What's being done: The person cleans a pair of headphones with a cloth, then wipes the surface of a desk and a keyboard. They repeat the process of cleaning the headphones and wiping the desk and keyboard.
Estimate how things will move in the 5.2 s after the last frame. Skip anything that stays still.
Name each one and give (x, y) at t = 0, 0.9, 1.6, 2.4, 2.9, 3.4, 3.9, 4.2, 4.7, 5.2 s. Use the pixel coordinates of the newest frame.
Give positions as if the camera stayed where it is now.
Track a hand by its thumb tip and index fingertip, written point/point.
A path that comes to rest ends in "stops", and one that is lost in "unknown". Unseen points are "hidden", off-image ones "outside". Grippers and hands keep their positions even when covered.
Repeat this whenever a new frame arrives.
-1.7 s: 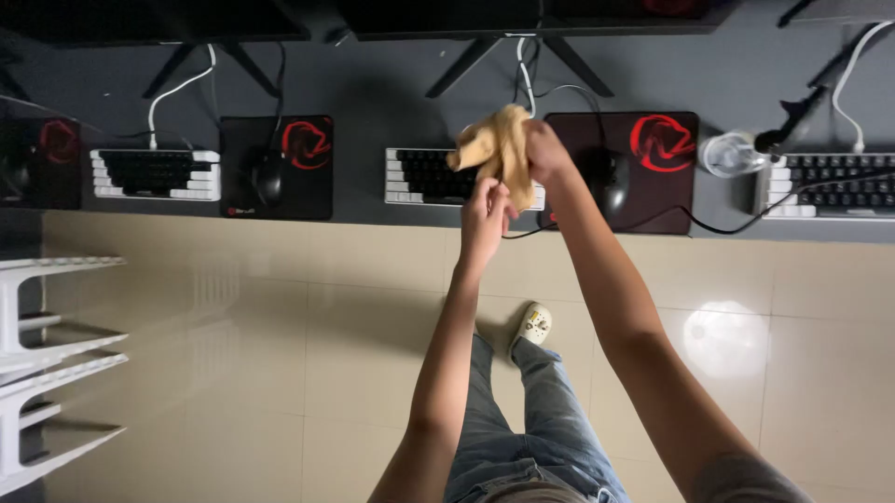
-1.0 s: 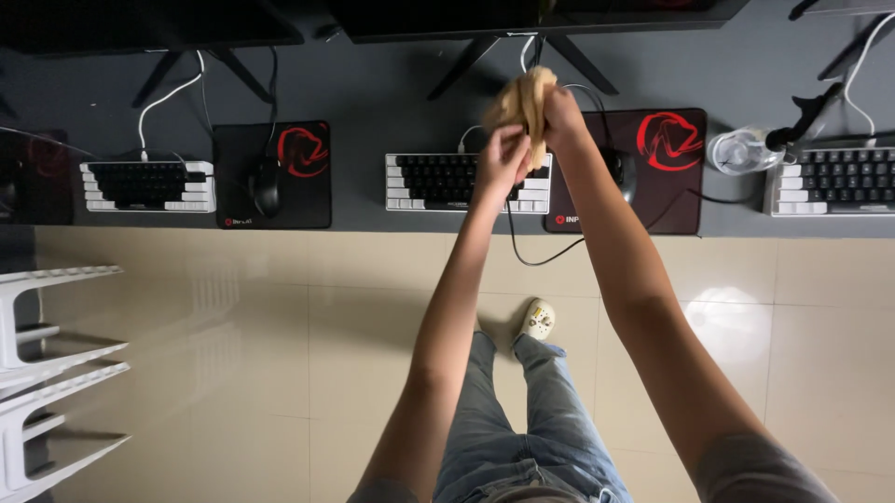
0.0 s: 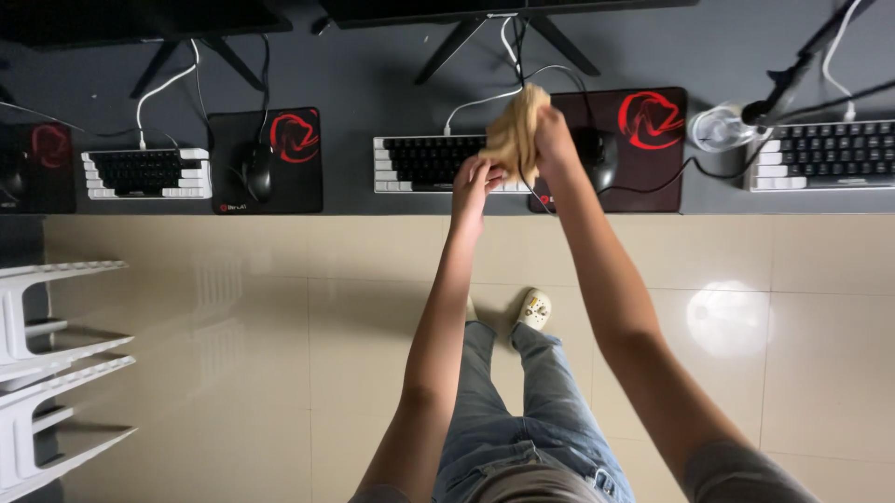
tan cleaning cloth: (516, 136) (567, 272) (610, 304) (640, 293) (678, 297) (644, 305) (658, 319) (686, 299) (743, 300) (740, 305)
black headphone cable: (538, 200) (708, 332) (759, 378) (725, 371) (672, 400) (754, 278) (876, 458) outside outside outside
left hand: (487, 161)/(492, 156) (553, 240)/(561, 242) (574, 282)/(586, 275) (609, 266)/(618, 252) (564, 268)/(573, 259) (563, 239)/(563, 244) (641, 349)/(639, 338) (619, 304)/(612, 301) (680, 334)/(674, 300) (698, 328)/(693, 313)
right hand: (529, 110)/(515, 107) (563, 283)/(573, 281) (614, 317)/(627, 310) (646, 294)/(640, 265) (699, 286)/(698, 262) (647, 308)/(640, 290) (663, 318)/(658, 298) (709, 294)/(693, 275) (757, 296)/(744, 274) (766, 298)/(753, 264)

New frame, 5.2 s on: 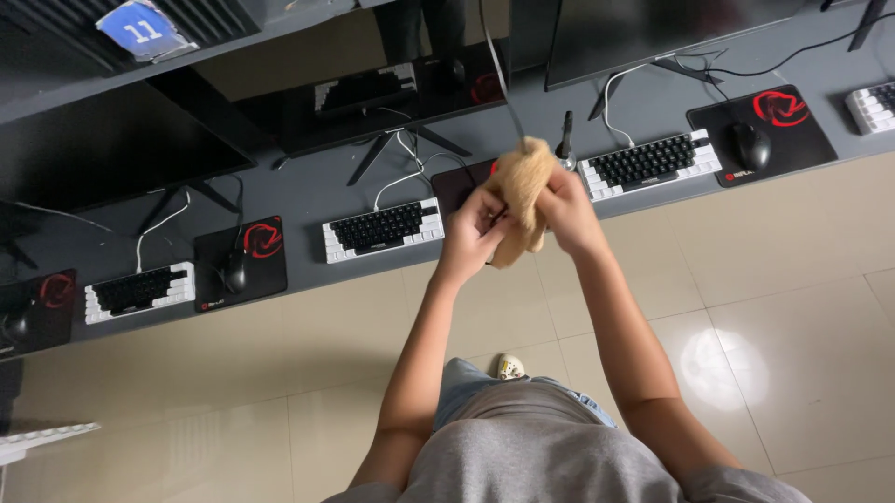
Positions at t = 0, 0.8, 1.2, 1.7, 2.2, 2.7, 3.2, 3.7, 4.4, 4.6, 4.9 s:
tan cleaning cloth: (522, 193) (474, 89) (501, 51) (488, 33) (509, 40) (505, 200) (536, 192) (533, 244) (557, 266) (551, 273) (534, 303)
black gaming headphones: hidden hidden hidden hidden outside (443, 107) (490, 207) (498, 215) (503, 231) stops
black headphone cable: (513, 119) (482, 181) (483, 207) (475, 176) (530, 370) stops
left hand: (511, 220)/(503, 210) (492, 199)/(496, 183) (489, 127)/(490, 114) (474, 144)/(470, 144) (443, 138)/(443, 125) (446, 129)/(431, 67) (496, 204)/(497, 182) (500, 229)/(512, 214) (498, 229)/(505, 223) (480, 216)/(486, 211) (463, 208)/(466, 206)
right hand: (527, 180)/(515, 167) (471, 71)/(459, 54) (512, 23)/(498, 14) outside outside (496, 193)/(494, 182) (537, 232)/(528, 212) (518, 283)/(527, 271) (528, 304)/(529, 287) (529, 313)/(528, 292) (528, 332)/(527, 320)

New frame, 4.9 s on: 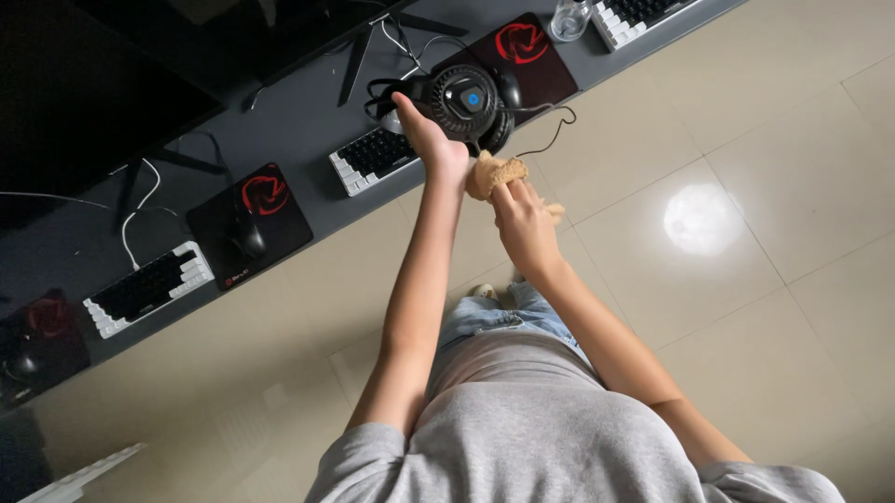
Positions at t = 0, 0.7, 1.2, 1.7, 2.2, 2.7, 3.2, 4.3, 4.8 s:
tan cleaning cloth: (499, 177) (523, 206) (500, 134) (540, 103) (587, 138) (631, 114) (594, 103) (561, 108) (564, 165)
black gaming headphones: (450, 103) (469, 126) (505, 154) (532, 162) (553, 110) (569, 103) (541, 110) (502, 104) (533, 105)
left hand: (391, 95)/(399, 93) (433, 96)/(442, 88) (469, 112)/(514, 116) (544, 167)/(529, 172) (516, 100)/(526, 128) (490, 108)/(516, 101) (578, 119)/(564, 103) (512, 120)/(525, 123) (536, 123)/(526, 119)
right hand: (502, 210)/(496, 197) (543, 199)/(541, 193) (495, 175)/(493, 152) (559, 72)/(555, 93) (617, 105)/(567, 121) (638, 83)/(606, 82) (603, 71)/(589, 82) (546, 173)/(552, 124) (567, 131)/(562, 156)

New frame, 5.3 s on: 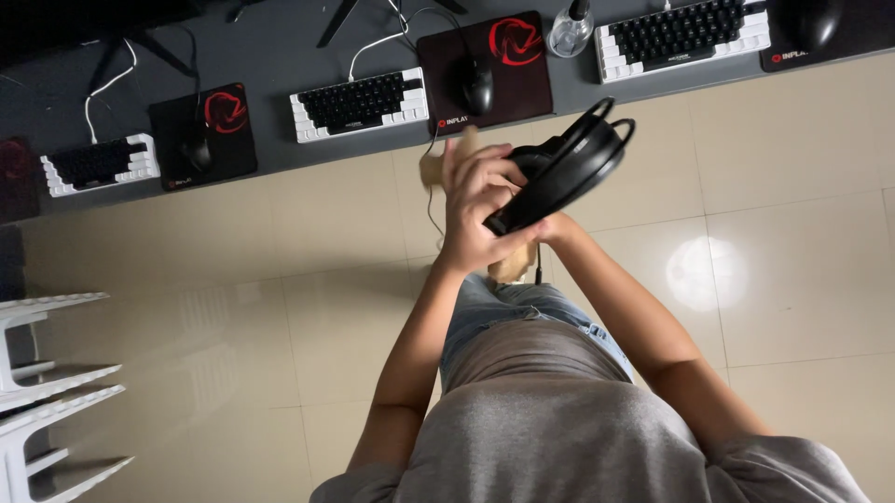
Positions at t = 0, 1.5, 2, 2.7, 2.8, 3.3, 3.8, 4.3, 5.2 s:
tan cleaning cloth: (509, 260) (516, 203) (534, 224) (451, 175) (453, 189) (452, 200) (451, 179) (498, 209) (503, 139)
black gaming headphones: (557, 175) (492, 155) (492, 151) (493, 141) (493, 140) (506, 155) (475, 94) (477, 124) (507, 197)
left hand: (546, 219)/(519, 203) (455, 147)/(461, 143) (447, 165)/(484, 164) (427, 161)/(432, 144) (426, 167)/(429, 149) (438, 157)/(440, 146) (412, 129)/(432, 129) (414, 136)/(432, 135) (500, 215)/(494, 186)
right hand: (506, 216)/(481, 193) (495, 204)/(508, 170) (565, 131)/(538, 137) (447, 186)/(436, 163) (445, 163)/(435, 144) (458, 171)/(460, 142) (433, 190)/(462, 140) (522, 186)/(512, 174) (505, 179)/(490, 153)

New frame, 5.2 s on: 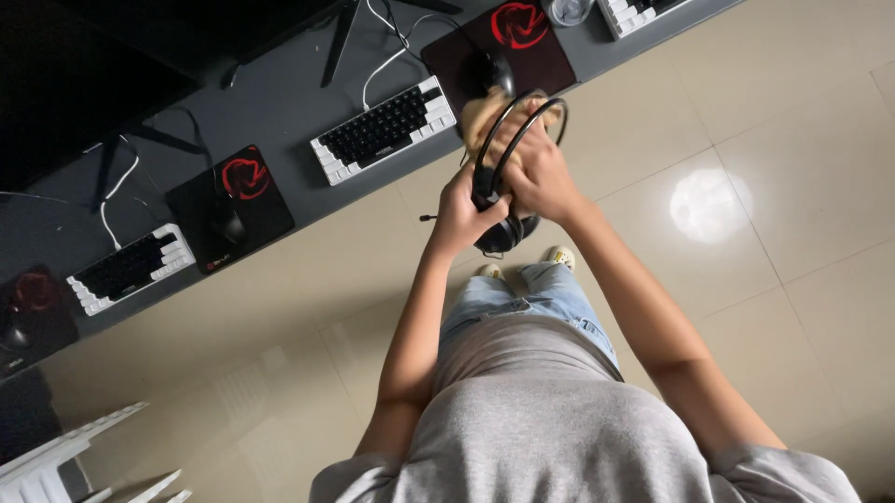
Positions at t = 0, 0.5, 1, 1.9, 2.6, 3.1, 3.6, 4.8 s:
tan cleaning cloth: (492, 123) (506, 144) (516, 139) (534, 164) (604, 155) (608, 139) (555, 141) (561, 97)
black gaming headphones: (512, 179) (513, 182) (518, 192) (521, 179) (505, 152) (494, 142) (505, 146) (506, 34)
left hand: (511, 199)/(496, 172) (518, 213)/(500, 193) (521, 209)/(513, 181) (521, 208)/(508, 182) (480, 169)/(464, 138) (448, 127)/(441, 130) (459, 102)/(462, 103) (543, 56)/(522, 29)
right hand: (506, 161)/(484, 141) (515, 190)/(491, 165) (525, 177)/(515, 150) (552, 174)/(541, 150) (657, 133)/(629, 115) (666, 123)/(610, 101) (549, 163)/(543, 117) (538, 49)/(535, 21)

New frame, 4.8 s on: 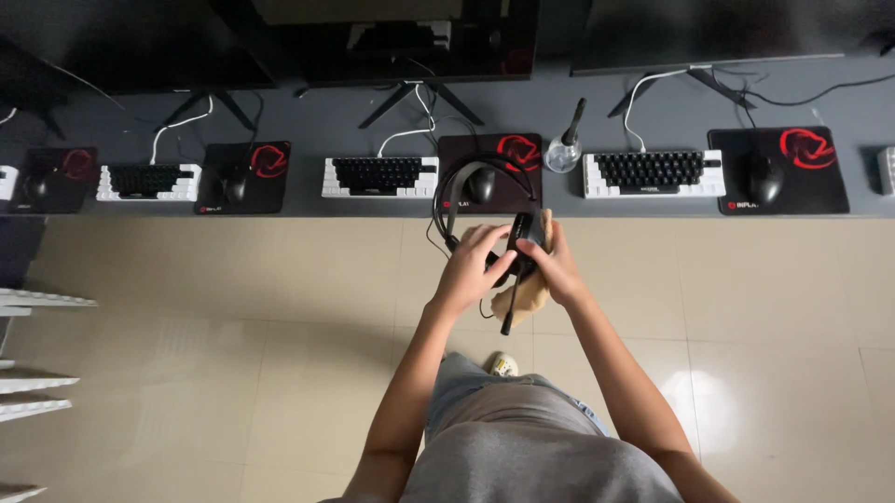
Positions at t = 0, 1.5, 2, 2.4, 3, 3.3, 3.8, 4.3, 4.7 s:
tan cleaning cloth: (526, 286) outside outside outside outside outside (505, 142) (488, 210) (469, 238)
black gaming headphones: (492, 226) outside outside outside outside outside hidden hidden hidden
left hand: (514, 256)/(508, 228) outside outside outside outside outside (485, 140)/(488, 109) (487, 205)/(482, 202) (451, 218)/(442, 218)
right hand: (522, 243)/(534, 219) outside outside outside outside outside (502, 120)/(496, 108) (501, 196)/(500, 193) (474, 245)/(489, 223)

